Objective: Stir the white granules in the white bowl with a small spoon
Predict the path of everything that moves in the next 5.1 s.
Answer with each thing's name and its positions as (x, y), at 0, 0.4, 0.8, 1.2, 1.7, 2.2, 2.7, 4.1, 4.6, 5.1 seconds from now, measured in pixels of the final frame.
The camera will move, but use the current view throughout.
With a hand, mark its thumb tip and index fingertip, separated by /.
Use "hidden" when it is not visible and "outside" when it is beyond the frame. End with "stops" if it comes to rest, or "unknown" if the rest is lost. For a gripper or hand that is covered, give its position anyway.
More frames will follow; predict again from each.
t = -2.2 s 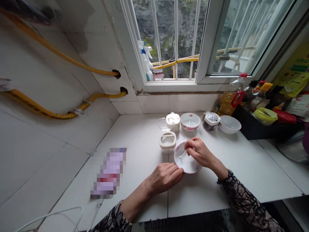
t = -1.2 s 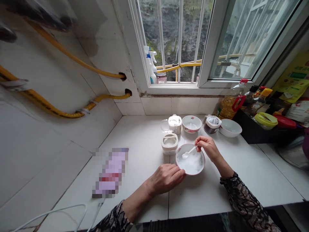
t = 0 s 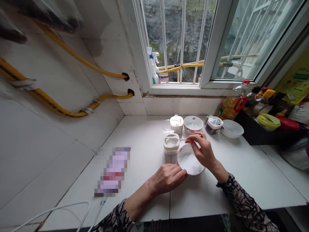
small white plastic spoon: (180, 139) (188, 151) (188, 159) (191, 153) (189, 145) (178, 141) (189, 155) (193, 155) (197, 153) (195, 148)
right hand: (190, 140)/(186, 142) (195, 146)/(192, 149) (193, 153)/(190, 157) (198, 146)/(196, 147) (198, 141)/(196, 141) (187, 143)/(182, 146) (195, 148)/(192, 152) (200, 146)/(198, 148) (202, 144)/(201, 146) (201, 141)/(200, 141)

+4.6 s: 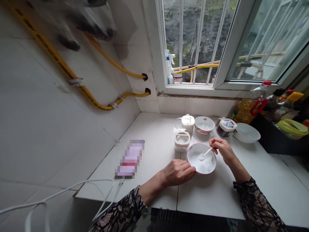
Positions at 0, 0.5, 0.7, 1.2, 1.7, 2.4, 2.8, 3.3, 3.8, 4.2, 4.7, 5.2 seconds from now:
small white plastic spoon: (206, 153) (205, 148) (201, 142) (190, 138) (203, 153) (204, 153) (198, 142) (191, 139) (201, 151) (199, 155) (200, 147) (190, 137)
right hand: (212, 145)/(211, 147) (212, 141)/(210, 142) (208, 138)/(207, 138) (199, 141)/(196, 141) (208, 144)/(205, 145) (210, 143)/(208, 144) (205, 137)/(204, 138) (197, 141)/(195, 142) (206, 143)/(204, 145) (203, 146)/(202, 149) (208, 139)/(206, 141) (198, 139)/(196, 140)

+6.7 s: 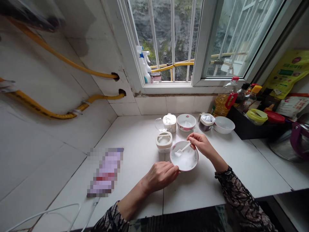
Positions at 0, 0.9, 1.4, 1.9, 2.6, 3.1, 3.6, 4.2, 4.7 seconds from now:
small white plastic spoon: (183, 150) (184, 146) (171, 139) (182, 143) (182, 155) (183, 147) (171, 140) (182, 141) (181, 158)
right hand: (188, 138)/(188, 141) (188, 135)/(189, 138) (179, 138)/(175, 139) (190, 135)/(188, 137) (185, 146)/(184, 149) (189, 138)/(188, 140) (178, 140)/(175, 142) (190, 135)/(188, 137) (186, 149)/(183, 156)

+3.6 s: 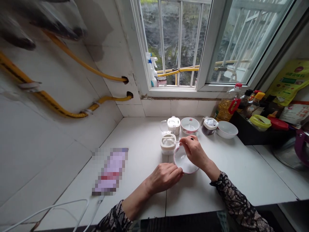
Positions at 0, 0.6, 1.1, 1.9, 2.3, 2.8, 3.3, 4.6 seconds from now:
small white plastic spoon: (176, 142) (186, 143) (185, 160) (186, 151) (177, 138) (181, 139) (182, 154) (189, 157)
right hand: (182, 142)/(179, 144) (194, 138)/(192, 140) (189, 152)/(186, 158) (193, 142)/(191, 145) (184, 140)/(183, 140) (190, 141)/(189, 141) (187, 150)/(185, 153) (194, 150)/(193, 152)

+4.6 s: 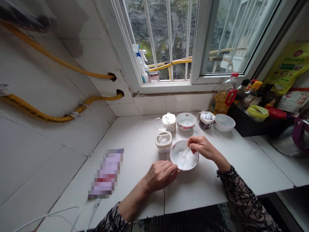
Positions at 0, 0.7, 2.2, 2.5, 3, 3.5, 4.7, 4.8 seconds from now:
small white plastic spoon: (185, 153) (186, 156) (181, 139) (183, 148) (179, 152) (183, 148) (183, 149) (179, 154)
left hand: (177, 170)/(177, 171) (177, 169)/(177, 171) (177, 169)/(176, 171) (174, 165)/(173, 168) stops
right hand: (191, 146)/(189, 148) (189, 149)/(189, 152) (190, 135)/(188, 136) (188, 142)/(185, 146) (186, 145)/(184, 149) (190, 140)/(188, 141) (188, 144)/(184, 148) (185, 147)/(182, 152)

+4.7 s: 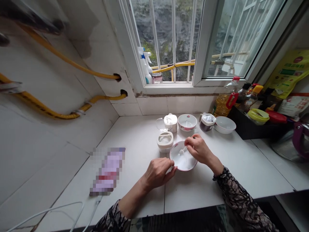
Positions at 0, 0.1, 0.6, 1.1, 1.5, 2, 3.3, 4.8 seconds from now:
small white plastic spoon: (183, 150) (180, 154) (182, 151) (184, 148) (175, 134) (181, 143) (183, 145) (177, 142)
right hand: (189, 145)/(185, 149) (186, 148)/(183, 153) (190, 144)/(188, 146) (193, 141)/(190, 142) (185, 134)/(183, 134) (190, 139)/(187, 141) (192, 140)/(190, 140) (186, 139)/(183, 142)

